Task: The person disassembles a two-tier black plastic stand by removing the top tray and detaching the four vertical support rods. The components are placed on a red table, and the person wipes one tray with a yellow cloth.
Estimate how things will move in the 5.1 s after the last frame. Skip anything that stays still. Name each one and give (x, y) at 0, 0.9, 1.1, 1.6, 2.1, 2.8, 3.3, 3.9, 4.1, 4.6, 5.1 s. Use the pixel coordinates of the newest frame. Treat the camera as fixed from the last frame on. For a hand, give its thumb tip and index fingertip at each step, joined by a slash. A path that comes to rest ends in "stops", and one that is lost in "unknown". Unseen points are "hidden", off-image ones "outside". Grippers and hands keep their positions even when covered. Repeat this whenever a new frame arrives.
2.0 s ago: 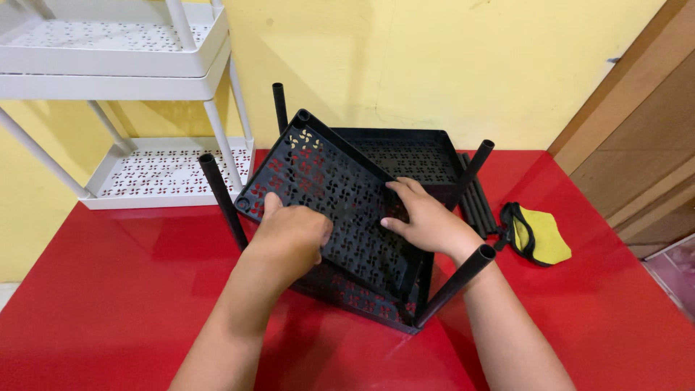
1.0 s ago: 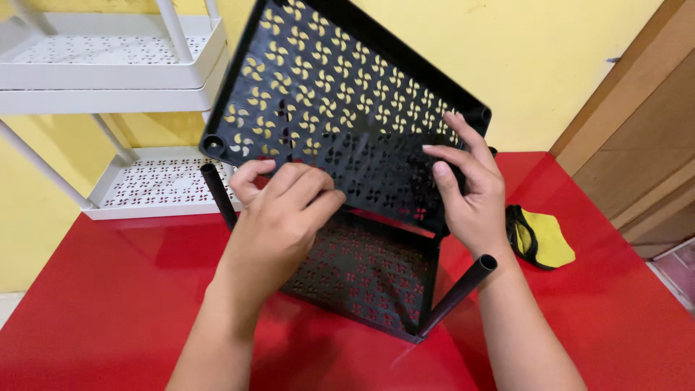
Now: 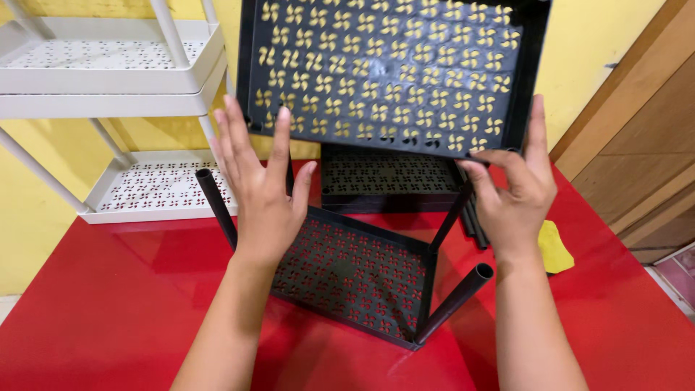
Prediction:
black perforated tray: (386, 71) (399, 125) (393, 141) (389, 164) (380, 165) (371, 160) stops
black perforated tray with rod sockets: (345, 272) (345, 272) (345, 272) (345, 272) (345, 272) (341, 270) (323, 275) (314, 276) (316, 276) (309, 274) (311, 270)
black support rod: (453, 303) (453, 303) (453, 303) (453, 303) (453, 303) (448, 298) (434, 291) (425, 279) (427, 280) (427, 284) (419, 293)
black support rod: (452, 215) (452, 215) (452, 215) (452, 215) (452, 215) (452, 198) (426, 192) (405, 190) (406, 192) (387, 171) (387, 171)
black support rod: (221, 215) (221, 215) (221, 215) (221, 215) (221, 215) (223, 233) (195, 253) (184, 262) (187, 261) (180, 266) (180, 266)
left hand: (312, 161)/(287, 107) (334, 188)/(306, 130) (328, 199)/(309, 142) (318, 201)/(323, 169) (307, 203)/(311, 175) (383, 247)/(392, 219) (358, 257)/(371, 231) (379, 337)/(383, 274) (385, 344)/(390, 285) (381, 345)/(385, 290) (379, 346)/(384, 289)
right hand: (463, 161)/(481, 158) (477, 169)/(472, 161) (463, 184)/(459, 176) (455, 193)/(455, 186) (446, 196)/(447, 190) (451, 209)/(440, 188) (396, 240)/(405, 228) (422, 310)/(404, 290) (407, 310)/(400, 302) (398, 299)/(406, 323) (389, 320)/(414, 336)

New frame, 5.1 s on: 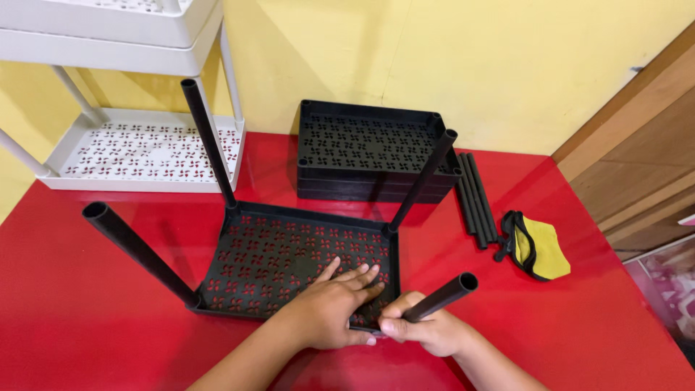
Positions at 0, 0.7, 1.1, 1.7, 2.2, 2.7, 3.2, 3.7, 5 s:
black support rod: (429, 305) (425, 275) (433, 276) (429, 272) (436, 271) (442, 272) (445, 265) (448, 267) (440, 269)
left hand: (372, 347)/(379, 285) (374, 317)/(372, 283) (375, 325)/(379, 289) (376, 319)/(375, 289) (377, 314)/(379, 281) stops
right hand: (386, 323)/(410, 339) (382, 291)/(395, 301) (387, 286)/(406, 309) (386, 290)/(394, 290) (388, 301)/(399, 288) (395, 304)/(400, 293) (479, 274)/(443, 256) (522, 225)/(475, 268) (481, 235)/(455, 244)

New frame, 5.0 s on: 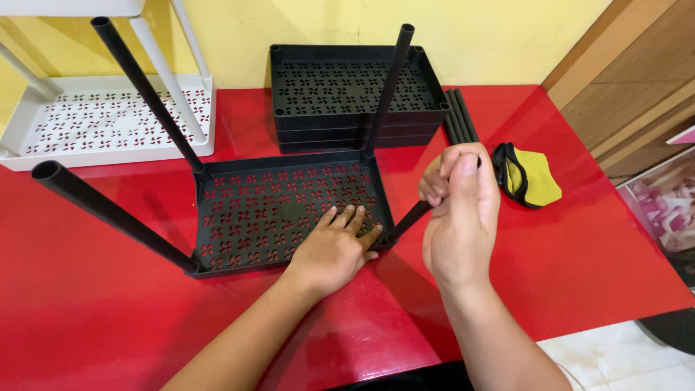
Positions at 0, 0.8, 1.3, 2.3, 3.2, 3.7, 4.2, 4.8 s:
black support rod: (432, 201) (432, 197) (425, 177) (422, 183) (428, 189) (444, 184) (438, 168) (490, 168)
right hand: (473, 153)/(446, 170) (473, 152)/(478, 178) (471, 111)/(434, 140) (448, 116)/(458, 156) (462, 131)/(455, 173) (492, 117)/(488, 158) (496, 75)/(474, 123) (528, 120)/(508, 123)

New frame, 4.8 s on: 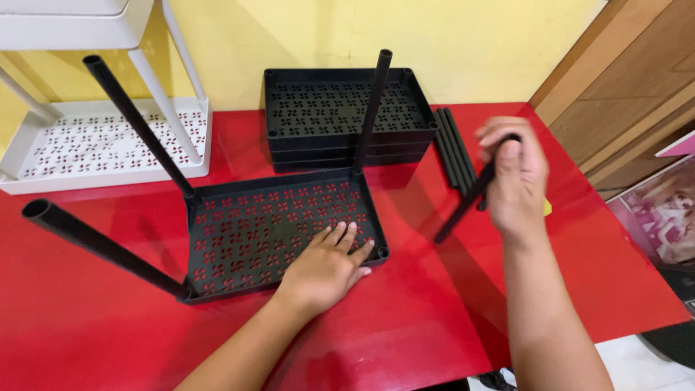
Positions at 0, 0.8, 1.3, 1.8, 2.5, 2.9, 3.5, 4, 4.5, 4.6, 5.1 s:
black perforated tray with rod sockets: (283, 231) (286, 229) (285, 230) (285, 232) (287, 232) (288, 231) (287, 230) (286, 231) (295, 241) (295, 244) (289, 247)
black support rod: (477, 189) (469, 159) (446, 175) (445, 166) (438, 135) (448, 163) (432, 163) stops
black support rod: (371, 112) (371, 112) (371, 112) (371, 112) (371, 112) (371, 112) (371, 112) (371, 112) (401, 134) (403, 139) (405, 150)
black support rod: (109, 251) (109, 251) (109, 251) (109, 251) (109, 251) (109, 251) (109, 251) (109, 251) (115, 260) (107, 256) (91, 250)
bunch of black rods: (455, 150) (455, 150) (455, 143) (452, 136) (460, 139) (458, 134) (446, 131) (445, 134) (445, 145) stops
left hand: (367, 272)/(366, 242) (369, 272)/(368, 239) (367, 274)/(367, 242) (367, 275)/(367, 243) (367, 278)/(368, 246) (368, 276)/(370, 244) (368, 276)/(370, 245) (366, 275)/(367, 245) (380, 301)/(375, 264) (378, 279)/(370, 248) (388, 241)/(364, 187)
right hand: (511, 142)/(493, 144) (478, 160)/(498, 169) (444, 185)/(463, 156) (440, 175)/(449, 152) (413, 171)/(434, 125) (467, 163)/(475, 146) (440, 159)/(444, 148) (447, 159)/(446, 150) (382, 192)/(385, 167) (381, 200)/(388, 178) (378, 179)/(378, 171)

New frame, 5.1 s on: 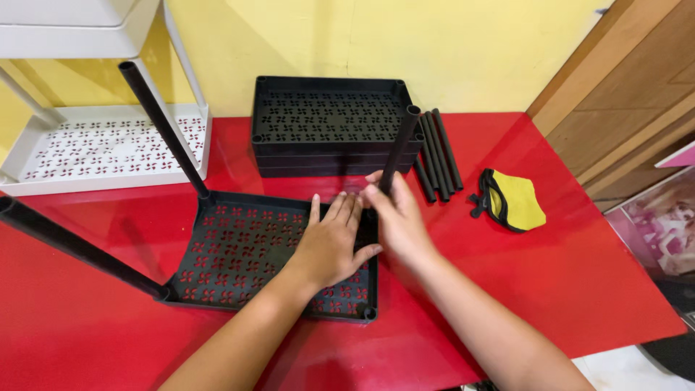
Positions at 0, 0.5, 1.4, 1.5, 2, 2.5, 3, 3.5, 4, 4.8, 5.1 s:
black support rod: (395, 160) (400, 166) (405, 174) (408, 171) (399, 165) (399, 169) (396, 162) (402, 165) stops
right hand: (370, 187)/(370, 180) (374, 171)/(380, 197) (375, 187)/(391, 207) (383, 184)/(395, 205) (366, 186)/(373, 193) (368, 187)/(376, 207) (374, 203)/(392, 203) (368, 219)/(375, 207) (371, 224)/(373, 213) stops

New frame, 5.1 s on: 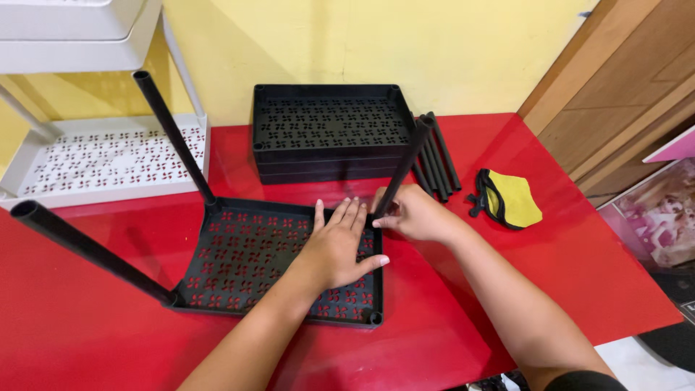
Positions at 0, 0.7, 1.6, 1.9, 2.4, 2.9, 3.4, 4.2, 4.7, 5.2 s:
black perforated tray with rod sockets: (286, 258) (286, 257) (288, 256) (287, 253) (275, 258) (278, 263) (334, 247) (338, 243) (325, 230) (325, 233)
black support rod: (402, 169) (458, 132) (440, 157) (437, 155) (420, 158) (422, 169) stops
black support rod: (98, 255) (98, 255) (98, 255) (98, 255) (81, 242) (128, 237) (217, 222) (225, 232) (242, 233) (253, 220)
bunch of black rods: (435, 156) (435, 156) (437, 146) (435, 146) (421, 146) (424, 164) stops
left hand: (384, 259)/(359, 203) (382, 251)/(362, 205) (369, 247)/(365, 202) (369, 245)/(365, 203) (326, 262)/(328, 231) (170, 284)/(148, 255) (241, 280)/(243, 269) (257, 296)/(244, 278) (263, 297)/(257, 281) (265, 297)/(260, 284)
right hand: (375, 226)/(376, 212) (455, 187)/(447, 183) (415, 193)/(434, 162) (413, 191)/(437, 163) (411, 188)/(424, 157) (360, 248)/(347, 222) (385, 231)/(378, 201) (286, 275)/(273, 228) (240, 201)/(239, 255) (233, 185)/(261, 236)

